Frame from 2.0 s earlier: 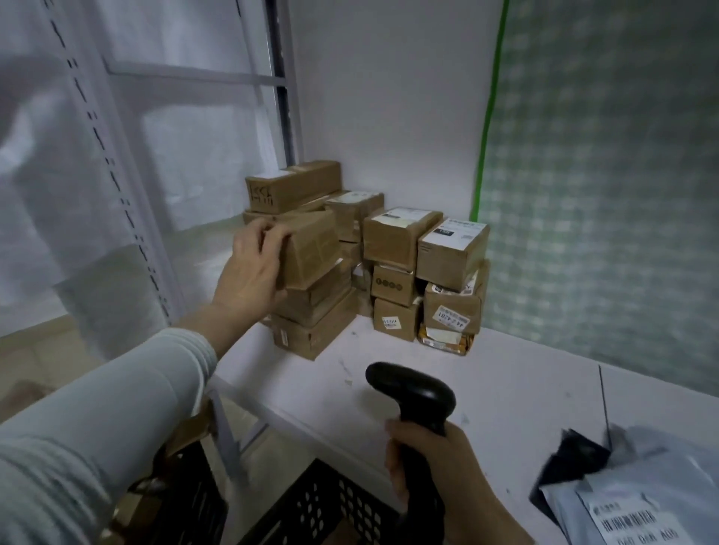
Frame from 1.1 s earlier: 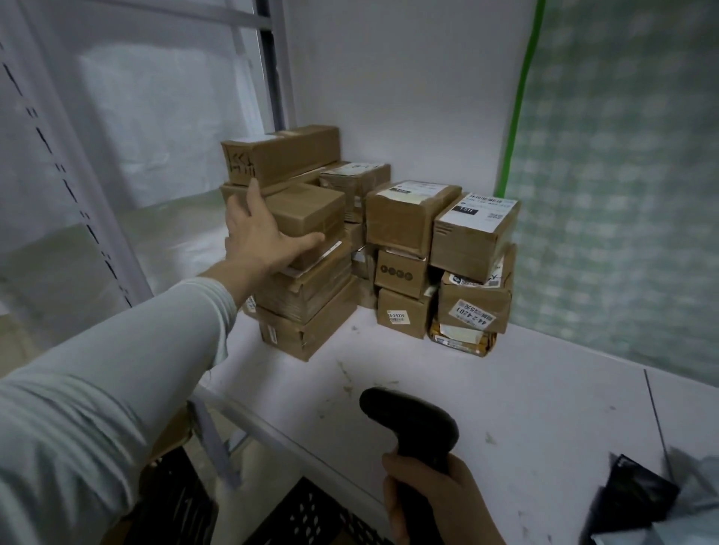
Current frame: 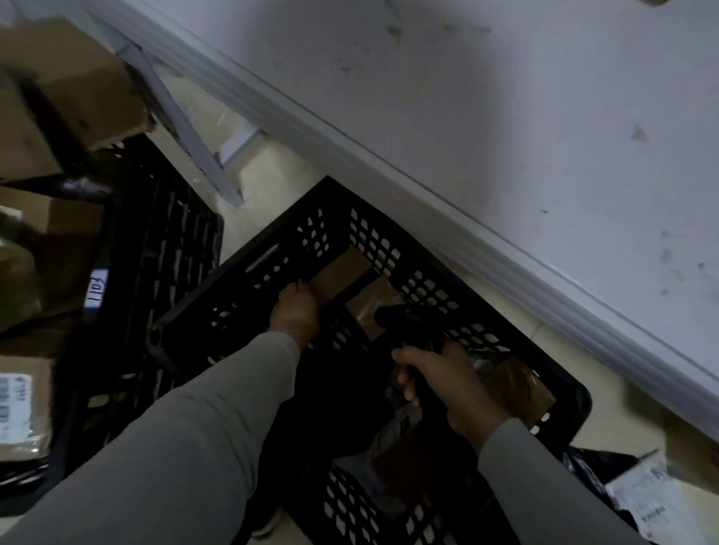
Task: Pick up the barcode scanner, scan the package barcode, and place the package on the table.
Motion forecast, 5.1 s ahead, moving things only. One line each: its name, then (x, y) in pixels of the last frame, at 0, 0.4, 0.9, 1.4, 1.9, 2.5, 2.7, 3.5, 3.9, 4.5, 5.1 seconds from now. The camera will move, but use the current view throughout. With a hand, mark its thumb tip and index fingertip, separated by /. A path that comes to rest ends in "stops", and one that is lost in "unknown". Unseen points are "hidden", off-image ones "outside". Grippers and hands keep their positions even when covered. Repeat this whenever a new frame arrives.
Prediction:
black barcode scanner: (418, 340) (442, 341) (514, 489) outside outside hidden hidden hidden hidden (659, 348) (440, 397)
flat cardboard box with white labels: (339, 275) (330, 288) hidden hidden hidden hidden hidden hidden hidden outside outside
left hand: (314, 308)/(297, 284) (317, 319)/(301, 316) (221, 509)/(251, 461) outside/(313, 453) outside (231, 540)/(227, 409) outside/(203, 374) (245, 466)/(233, 324) (283, 191)/(297, 168) (437, 133)/outside (354, 334)/(333, 300)
right hand: (394, 354)/(397, 364) (411, 349)/(414, 357) (452, 480)/(458, 460) outside outside unknown

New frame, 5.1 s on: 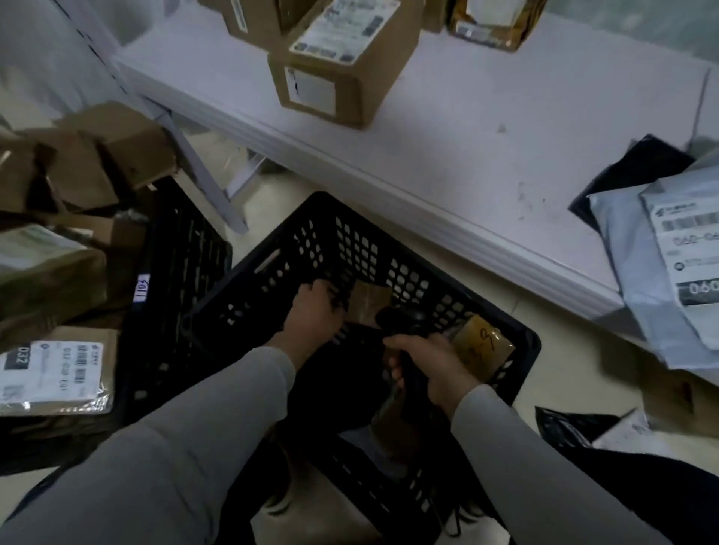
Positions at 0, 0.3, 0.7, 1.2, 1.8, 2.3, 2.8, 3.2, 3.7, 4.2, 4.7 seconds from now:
black barcode scanner: (409, 336) (419, 319) (414, 317) (427, 370) (447, 422) (467, 450) (478, 371) (514, 367) (429, 348) (392, 371) (448, 459)
taped box with red-marked label: (367, 303) (371, 299) (349, 296) (315, 309) (258, 253) (185, 265) (287, 310) (330, 359) (318, 364) (286, 356) (243, 268)
left hand: (343, 306)/(325, 284) (388, 314)/(347, 287) (347, 294)/(332, 300) (299, 357)/(257, 282) (200, 292)/(272, 298) (161, 300)/(261, 304) (225, 340)/(312, 331) (255, 326)/(269, 267) (312, 358)/(325, 329) (329, 399)/(325, 341) (261, 330)/(264, 289)
right hand: (384, 343)/(388, 351) (396, 320)/(400, 326) (387, 322)/(391, 329) (380, 373)/(384, 392) (382, 421)/(376, 401) (388, 445)/(405, 477) (431, 363)/(393, 294) (437, 374)/(439, 322) (365, 389)/(377, 336) (321, 417)/(327, 377) (376, 466)/(400, 509)

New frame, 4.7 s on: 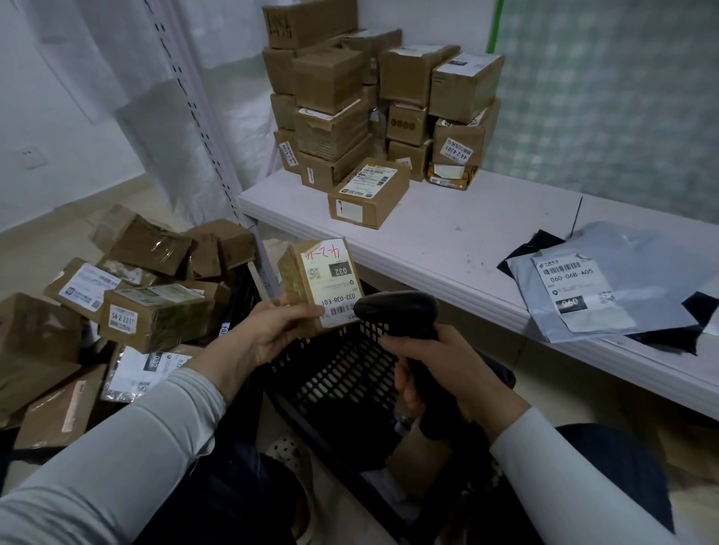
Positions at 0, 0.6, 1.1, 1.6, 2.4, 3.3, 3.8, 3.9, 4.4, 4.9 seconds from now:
black barcode scanner: (410, 335) (412, 331) (445, 284) (449, 249) (425, 349) (494, 377) (462, 360) (457, 357) (466, 341) (467, 328)
taped box with red-marked label: (319, 282) (319, 281) (349, 217) (369, 158) stops
cardboard box marked 4-3-9: (472, 378) (472, 378) (472, 378) (472, 378) (472, 378) (441, 370) (378, 341) (376, 340) (388, 345) (378, 332)
left hand: (325, 313)/(325, 299) (320, 310)/(321, 295) (329, 225)/(332, 228) (376, 131)/(330, 132) (358, 268)/(350, 248) (454, 387)/(417, 351) (366, 372)/(337, 317) (365, 380)/(344, 313) (341, 318)/(339, 310) (344, 353)/(347, 340)
right hand: (381, 339)/(391, 361) (383, 338)/(400, 368) (414, 282)/(411, 288) (419, 248)/(418, 253) (401, 354)/(409, 366) (474, 380)/(476, 384) (442, 347)/(443, 351) (436, 338)/(438, 343) (444, 328)/(438, 321) (443, 313)/(443, 318)

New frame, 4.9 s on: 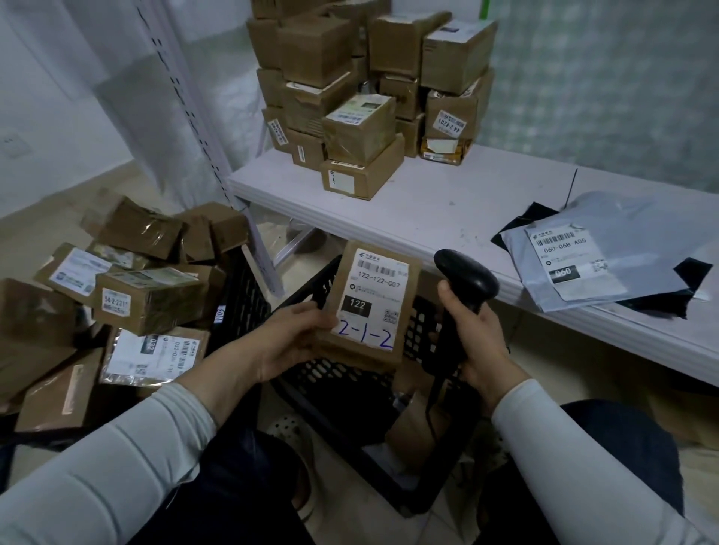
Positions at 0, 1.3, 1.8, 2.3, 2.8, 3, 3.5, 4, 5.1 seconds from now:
black barcode scanner: (461, 299) (485, 235) (457, 258) (458, 350) (456, 340) (455, 342) (441, 330) (412, 335) (424, 292)
cardboard box marked 4-3-9: (372, 305) (422, 188) (419, 164) (410, 172) stops
cardboard box with green patterned tape: (413, 432) (413, 432) (413, 432) (413, 432) (439, 424) (432, 419) (381, 336) (358, 327) (335, 272)
left hand: (338, 327)/(342, 315) (407, 177)/(400, 191) (414, 191)/(430, 158) (372, 326)/(372, 312) (443, 413)/(432, 387) (437, 416)/(420, 393) (387, 374)/(370, 295) (349, 325)/(326, 299) (343, 302)/(307, 275)
right hand: (436, 285)/(436, 290) (460, 221)/(461, 228) (434, 251)/(433, 258) (436, 354)/(440, 360) (437, 348)/(442, 352) (435, 347)/(442, 352) (413, 318)/(417, 332) (378, 344)/(386, 336) (394, 283)/(399, 305)

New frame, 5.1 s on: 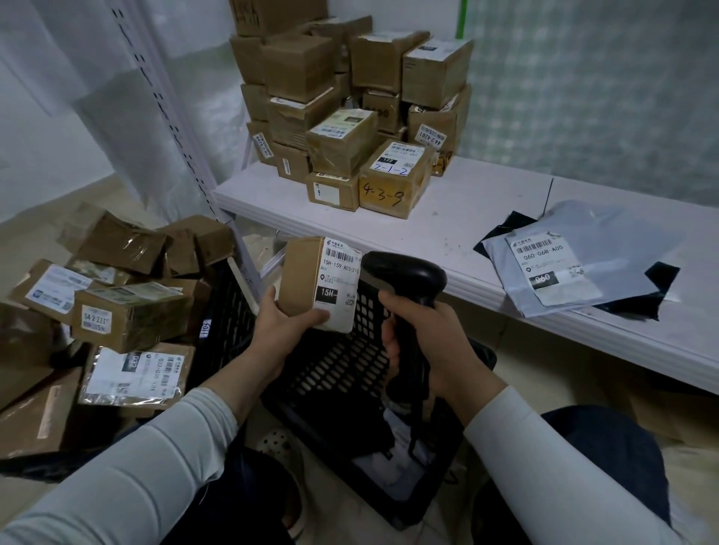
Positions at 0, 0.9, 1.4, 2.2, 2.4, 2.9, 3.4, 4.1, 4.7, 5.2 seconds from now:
black barcode scanner: (409, 301) (467, 196) (413, 337) (429, 359) (423, 352) (400, 329) (348, 297) (348, 290) (436, 154) (411, 171)
cardboard box with green patterned tape: (321, 283) (403, 134) stops
small cardboard box labeled 070: (404, 389) (404, 389) (404, 389) (411, 393) (392, 376) (339, 321) (257, 312) (251, 295) (309, 134) (341, 86)
left hand: (330, 313)/(293, 287) (385, 103)/(373, 118) (346, 263)/(345, 270) (405, 382)/(403, 365) (394, 395)/(373, 368) (333, 345)/(332, 346) (248, 262)/(244, 269) (265, 245)/(254, 234) (267, 102)/(280, 143) (308, 51)/(328, 90)
right hand: (379, 293)/(385, 314) (443, 181)/(439, 191) (391, 338)/(397, 350) (411, 361)/(416, 364) (403, 352)/(408, 359) (376, 323)/(381, 342) (332, 334)/(343, 317) (335, 328)/(339, 309) (396, 150)/(403, 152) (381, 172)/(380, 178)

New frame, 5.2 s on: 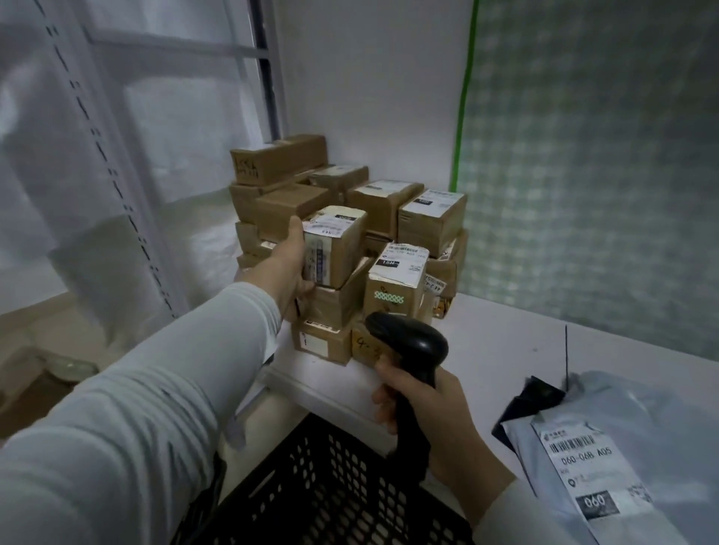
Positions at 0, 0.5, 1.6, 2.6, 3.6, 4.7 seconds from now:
black barcode scanner: (412, 363) (387, 393) (342, 526) (392, 544) outside outside
black plastic mailer bag: outside outside outside outside (257, 517) (712, 479)
left hand: (299, 214)/(319, 246) (281, 249)/(314, 272) outside outside (244, 456)/(242, 451) (504, 429)/(490, 414)
right hand: (374, 364)/(374, 368) (352, 401)/(353, 405) outside outside outside outside

